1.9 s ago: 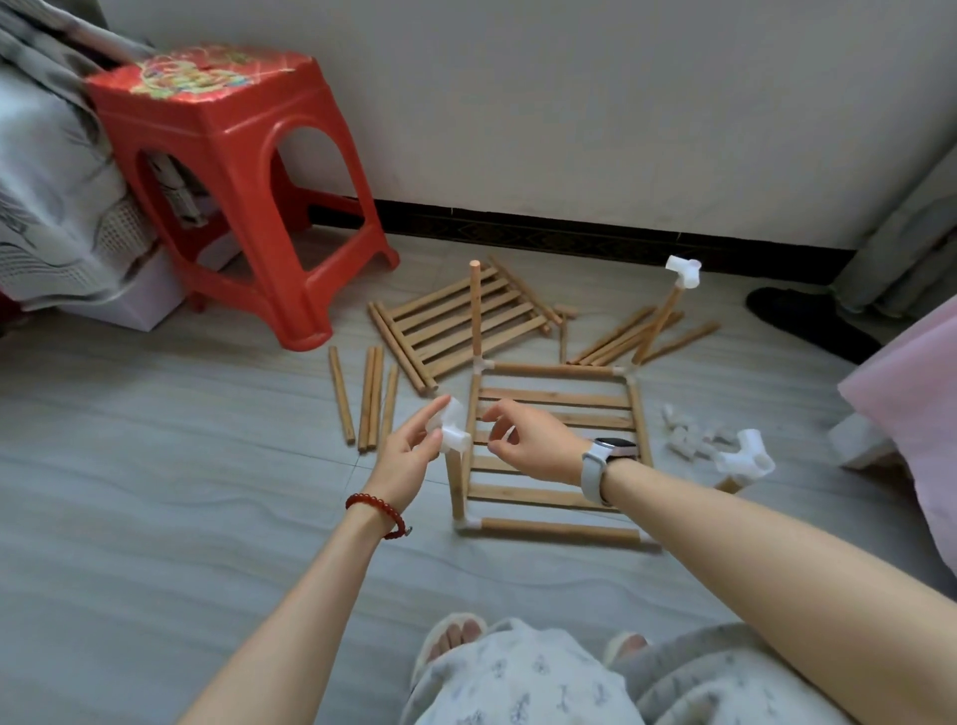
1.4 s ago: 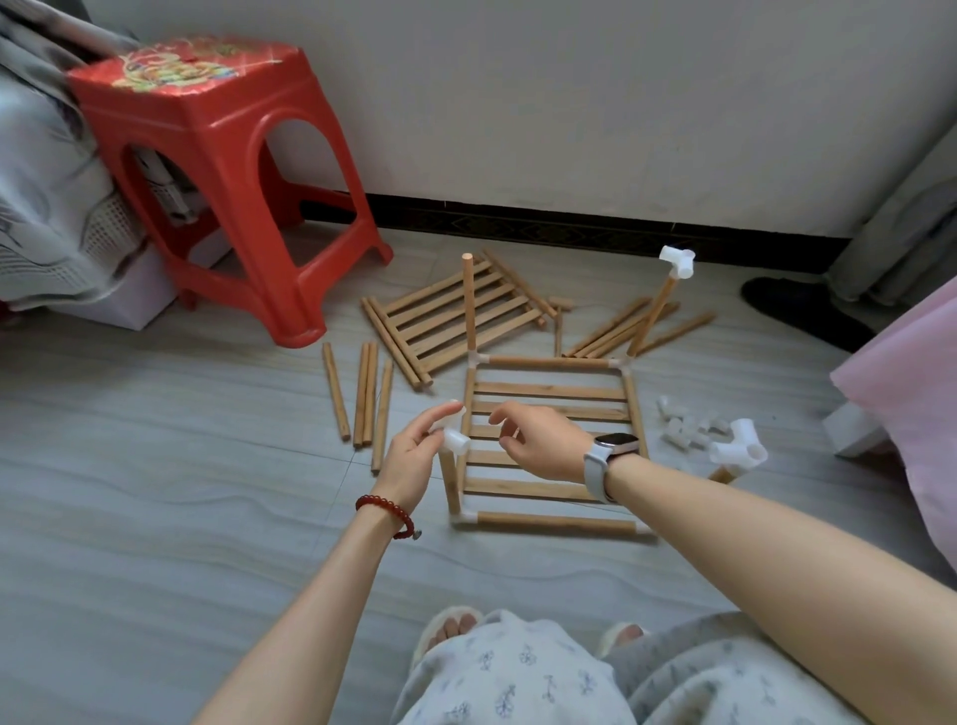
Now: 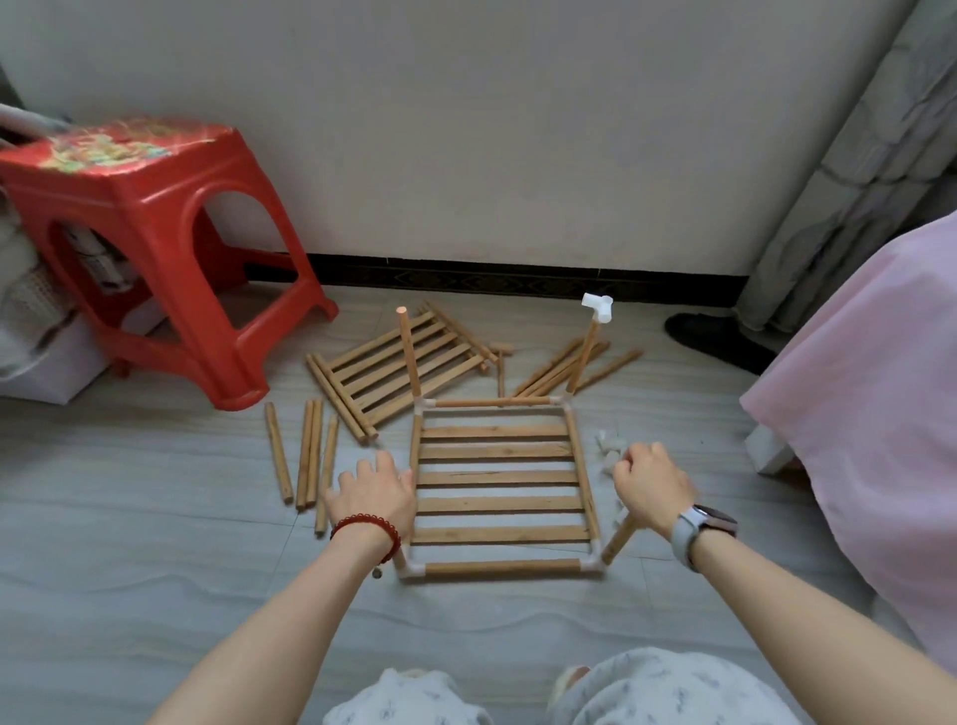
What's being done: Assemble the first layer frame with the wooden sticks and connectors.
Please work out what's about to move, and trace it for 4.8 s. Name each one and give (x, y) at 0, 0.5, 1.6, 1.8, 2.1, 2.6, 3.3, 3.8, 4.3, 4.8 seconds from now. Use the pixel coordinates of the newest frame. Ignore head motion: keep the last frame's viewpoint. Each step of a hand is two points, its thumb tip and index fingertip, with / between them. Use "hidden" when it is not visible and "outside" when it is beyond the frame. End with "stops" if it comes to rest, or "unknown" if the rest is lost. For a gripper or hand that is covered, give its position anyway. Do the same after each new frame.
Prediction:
white plastic corner connector: hidden hidden (434, 307) (406, 301) (395, 293) (400, 288) (409, 294) (414, 299) (404, 303) (405, 304)
left hand: (402, 464)/(386, 471) (500, 380)/(493, 364) (434, 327)/(430, 297) (414, 318)/(406, 280) (403, 302)/(390, 270) (405, 299)/(399, 279) (402, 294)/(404, 283) (404, 298)/(412, 288) (399, 309)/(393, 294) (374, 420)/(359, 437)
right hand: (624, 456)/(623, 467) (614, 403)/(609, 404) (444, 305)/(442, 305) (420, 299)/(421, 303) (419, 294)/(413, 299) (424, 331)/(415, 320) (415, 289)/(413, 290) (420, 295)/(422, 297) (419, 308)/(417, 296) (447, 406)/(446, 403)

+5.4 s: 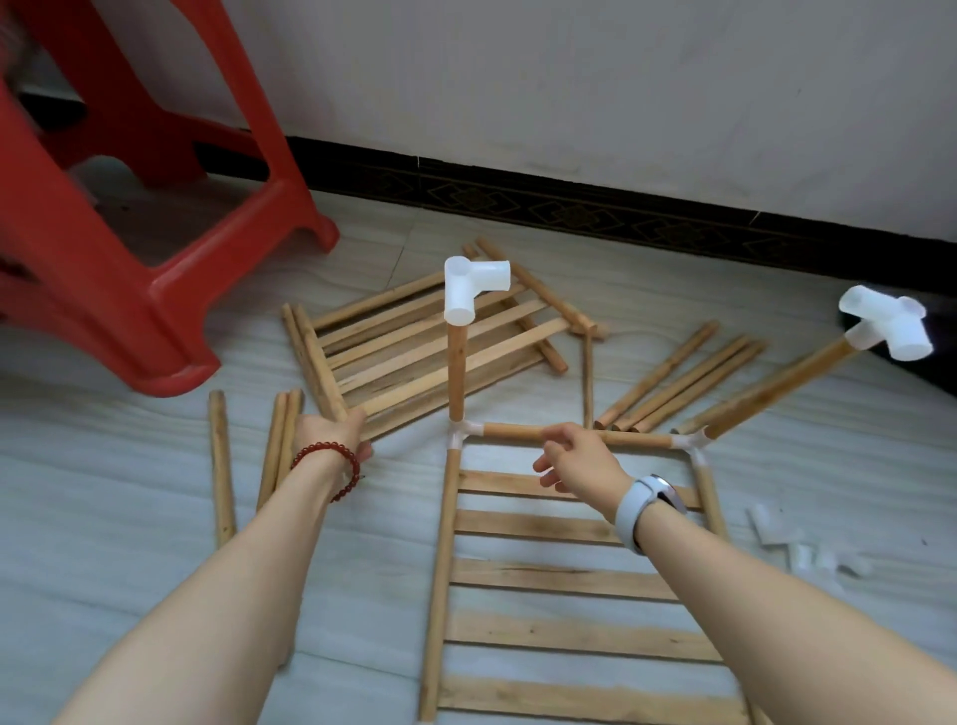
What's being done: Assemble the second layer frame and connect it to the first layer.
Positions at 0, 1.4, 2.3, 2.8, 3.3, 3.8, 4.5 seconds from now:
slatted wooden shelf panel: (444, 329) outside (956, 702) (857, 618) (726, 689) outside outside
left hand: (355, 412)/(337, 416) (221, 204)/(269, 184) outside outside outside outside outside
right hand: (548, 441)/(537, 434) (893, 166)/(806, 232) outside outside outside outside outside

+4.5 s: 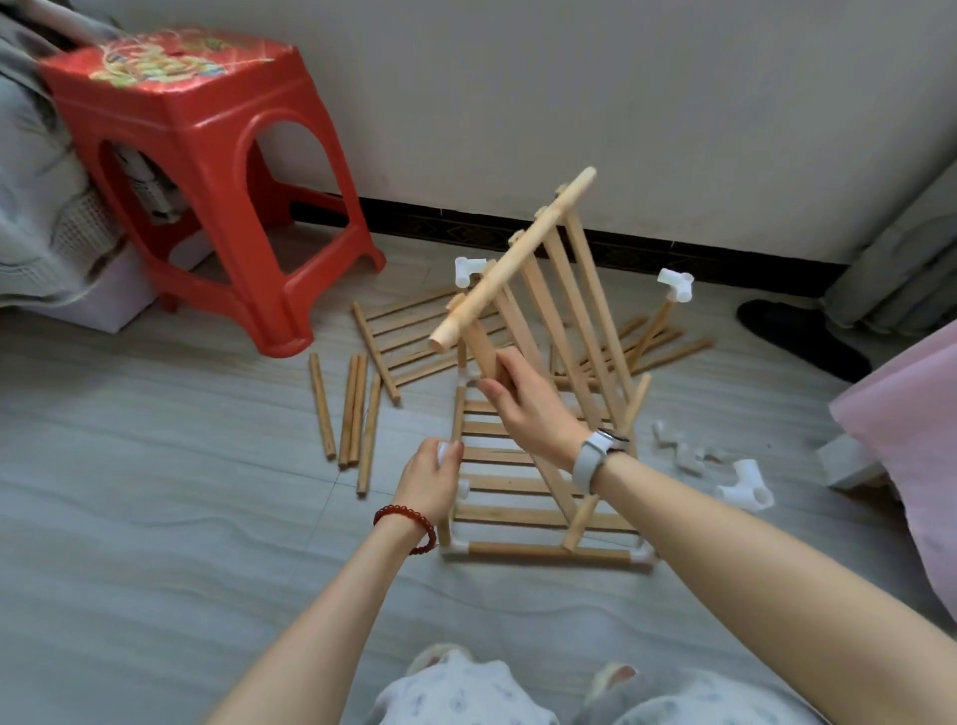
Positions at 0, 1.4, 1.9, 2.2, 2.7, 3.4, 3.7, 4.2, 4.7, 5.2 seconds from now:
wooden rack frame with upright posts: (541, 471) (541, 471) (536, 467) (548, 486) (565, 489) (500, 533) (488, 527) stops
slatted wooden shelf panel: (550, 344) (593, 380) (576, 375) (582, 394) (610, 404) (514, 400) (505, 412) (501, 439) (495, 490) (502, 503)
white plastic corner connector: (447, 453) (454, 503) (485, 519) (598, 577) (691, 604) (693, 547) (694, 522) stops
white plastic corner connector: (468, 269) (468, 269) (437, 288) (422, 335) (388, 395) (337, 488) (340, 484) (337, 480) (380, 507) (361, 507)
left hand: (455, 434)/(452, 446) (449, 455)/(456, 487) (481, 454)/(462, 490) (473, 433)/(479, 375) (499, 409)/(495, 386) (423, 494)/(405, 464) (422, 467)/(409, 450) (415, 479)/(404, 459) (353, 472)/(371, 502) (334, 475)/(354, 503)
right hand: (479, 379)/(485, 381) (506, 452)/(511, 449) (536, 460)/(529, 458) (602, 486)/(588, 485) (650, 496)/(629, 491) (527, 489)/(513, 439) (458, 489)/(457, 459) (438, 502)/(445, 494) (452, 512)/(459, 501) (457, 531)/(463, 522)

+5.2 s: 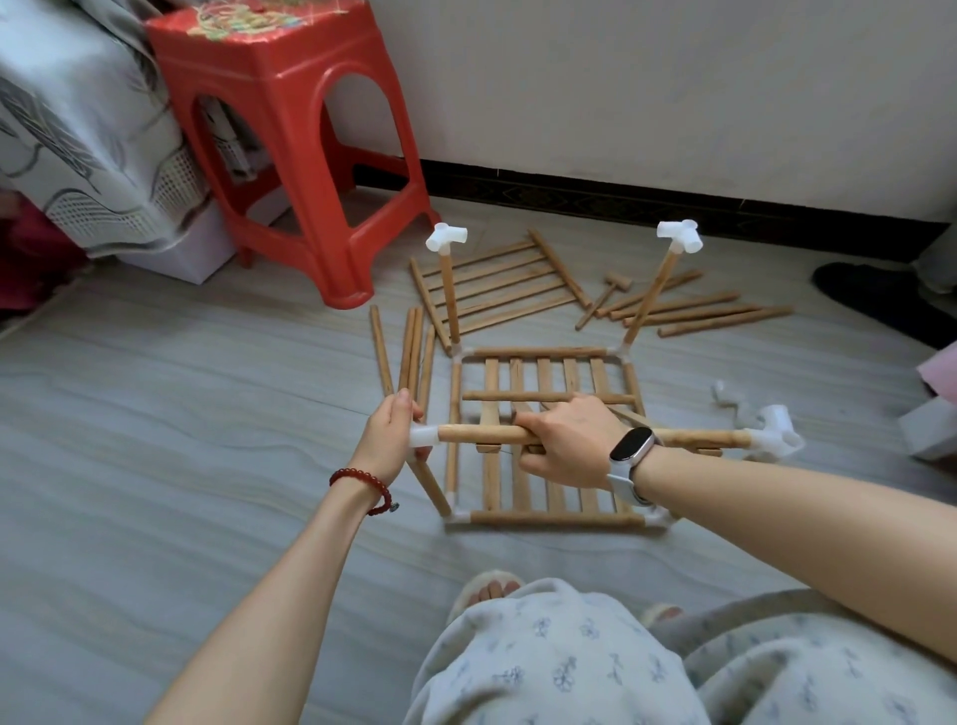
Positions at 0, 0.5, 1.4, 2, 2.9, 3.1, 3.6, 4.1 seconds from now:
wooden rack frame with upright posts: (550, 441) (550, 441) (550, 441) (559, 416) (592, 396) (569, 397) (570, 404) (578, 405)
slatted wooden shelf panel: (561, 422) (564, 423) (568, 432) (603, 425) (694, 385) (689, 398) (661, 372) (636, 318)
white plastic corner connector: (775, 435) (775, 435) (775, 435) (808, 381) (811, 260) (790, 265) (779, 264) (782, 248)
white plastic corner connector: (420, 435) (419, 439) (434, 449) (496, 477) (723, 498) (770, 502) hidden hidden
left hand: (402, 387)/(420, 414) (405, 390)/(420, 423) (430, 423)/(452, 409) (485, 405)/(494, 412) (460, 311)/(473, 301) (458, 328)/(466, 322) (447, 346)/(445, 347) (446, 354)/(446, 358)
right hand: (517, 444)/(521, 438) (523, 446)/(523, 441) (519, 448)/(530, 438) (579, 456)/(579, 449) (597, 408)/(594, 411) (583, 434)/(579, 433) (547, 419)/(556, 413) (520, 351)/(526, 343)

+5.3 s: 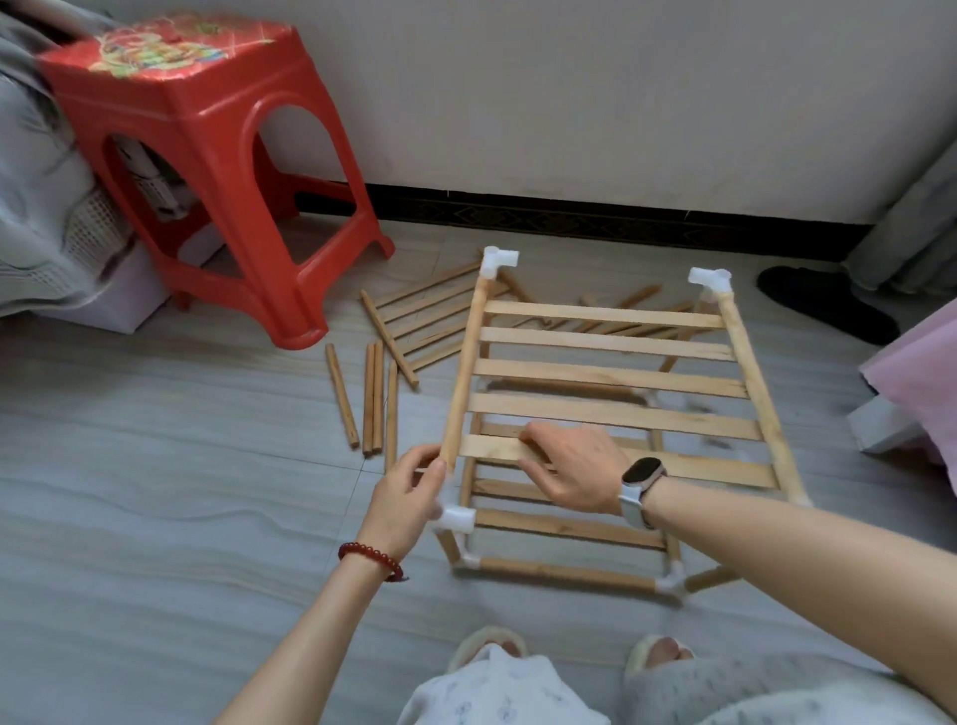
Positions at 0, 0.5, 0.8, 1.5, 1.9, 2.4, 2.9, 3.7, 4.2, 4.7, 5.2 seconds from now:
wooden rack frame with upright posts: (568, 486) (600, 485) (589, 489) (544, 477) (544, 477) (544, 477) (544, 477) (562, 458) (557, 460) (500, 478) (488, 464)
slatted wooden shelf panel: (610, 380) (607, 382) (580, 378) (558, 375) (562, 367) (570, 369) (568, 366) (560, 368) (560, 366) (486, 363) (461, 361)
white plastic corner connector: (712, 281) (621, 241) (524, 250) (434, 271) (434, 271) (434, 271) (434, 271) (446, 272) (444, 266) (404, 252) (419, 235)
white plastic corner connector: hidden (851, 393) (779, 317) (676, 270) (676, 270) (676, 270) (676, 270) (687, 269) (693, 264) (653, 284) (651, 292)
left hand: (440, 454)/(453, 446) (494, 464)/(500, 438) (532, 531)/(520, 506) (417, 418)/(403, 415) (402, 435)/(408, 433) (406, 439)/(415, 443) (416, 432)/(413, 434) (406, 418)/(409, 450) (410, 414)/(414, 454) (370, 431)/(366, 442) (581, 350)/(580, 324)
right hand: (516, 453)/(523, 439) (637, 477)/(608, 466) (670, 462)/(639, 460) (464, 510)/(465, 472) (452, 497)/(450, 478) (458, 495)/(457, 482) (480, 484)/(475, 464) (734, 430)/(715, 436) (739, 423)/(720, 435) (606, 470)/(591, 447) (625, 395)/(615, 405)

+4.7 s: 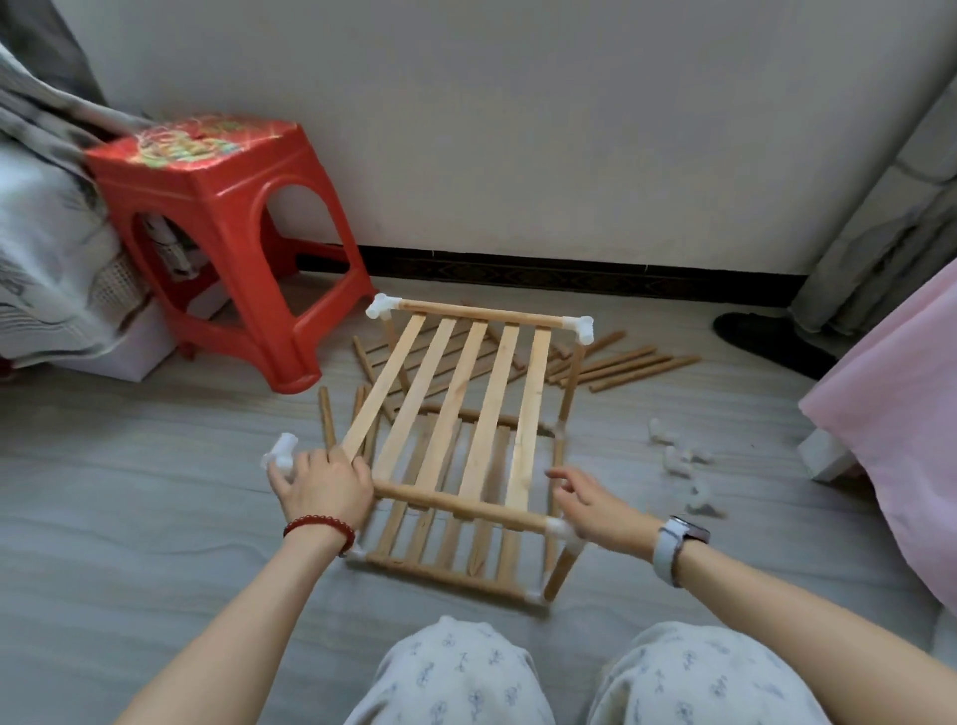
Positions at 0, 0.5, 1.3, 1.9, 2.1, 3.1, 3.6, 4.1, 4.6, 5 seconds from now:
wooden rack frame with upright posts: (467, 501) (456, 487) (497, 434) (497, 434) (497, 434) (451, 509) (443, 490) (413, 489) (425, 512) (424, 513)
slatted wooden shelf panel: (456, 399) (433, 396) (443, 375) (443, 375) (443, 375) (427, 401) (421, 397) (402, 403) (415, 400) (413, 400)
white plastic corner connector: (381, 305) (393, 292) (398, 293) (398, 293) (398, 293) (381, 299) (388, 292) (396, 291) (420, 295) (423, 297)
white plastic corner connector: (580, 327) (580, 334) (571, 352) (571, 352) (571, 352) (572, 339) (568, 353) (564, 368) (572, 398) (572, 409)
round wooden stick: hidden (629, 370) (629, 370) (615, 380) (617, 352) (420, 370) (450, 382) stops
round wooden stick: (644, 372) (644, 372) (644, 372) (647, 369) (643, 352) (447, 427) (559, 370) (597, 473) (542, 490) (525, 488)
left hand: (349, 455)/(346, 466) (527, 382)/(528, 361) (559, 314)/(550, 332) (560, 314)/(550, 317) (558, 314)/(549, 326) (414, 468)/(399, 439) (420, 485)/(418, 444) (388, 490)/(317, 481) (361, 532)/(310, 494) (342, 517)/(301, 501)
right hand: (553, 486)/(543, 468) (570, 422)/(565, 432) (610, 387)/(593, 367) (608, 404)/(601, 395) (608, 354)/(600, 352) (463, 461)/(440, 449) (614, 277)/(585, 288) (499, 499)/(493, 492) (467, 542)/(462, 533) (445, 536)/(438, 524)

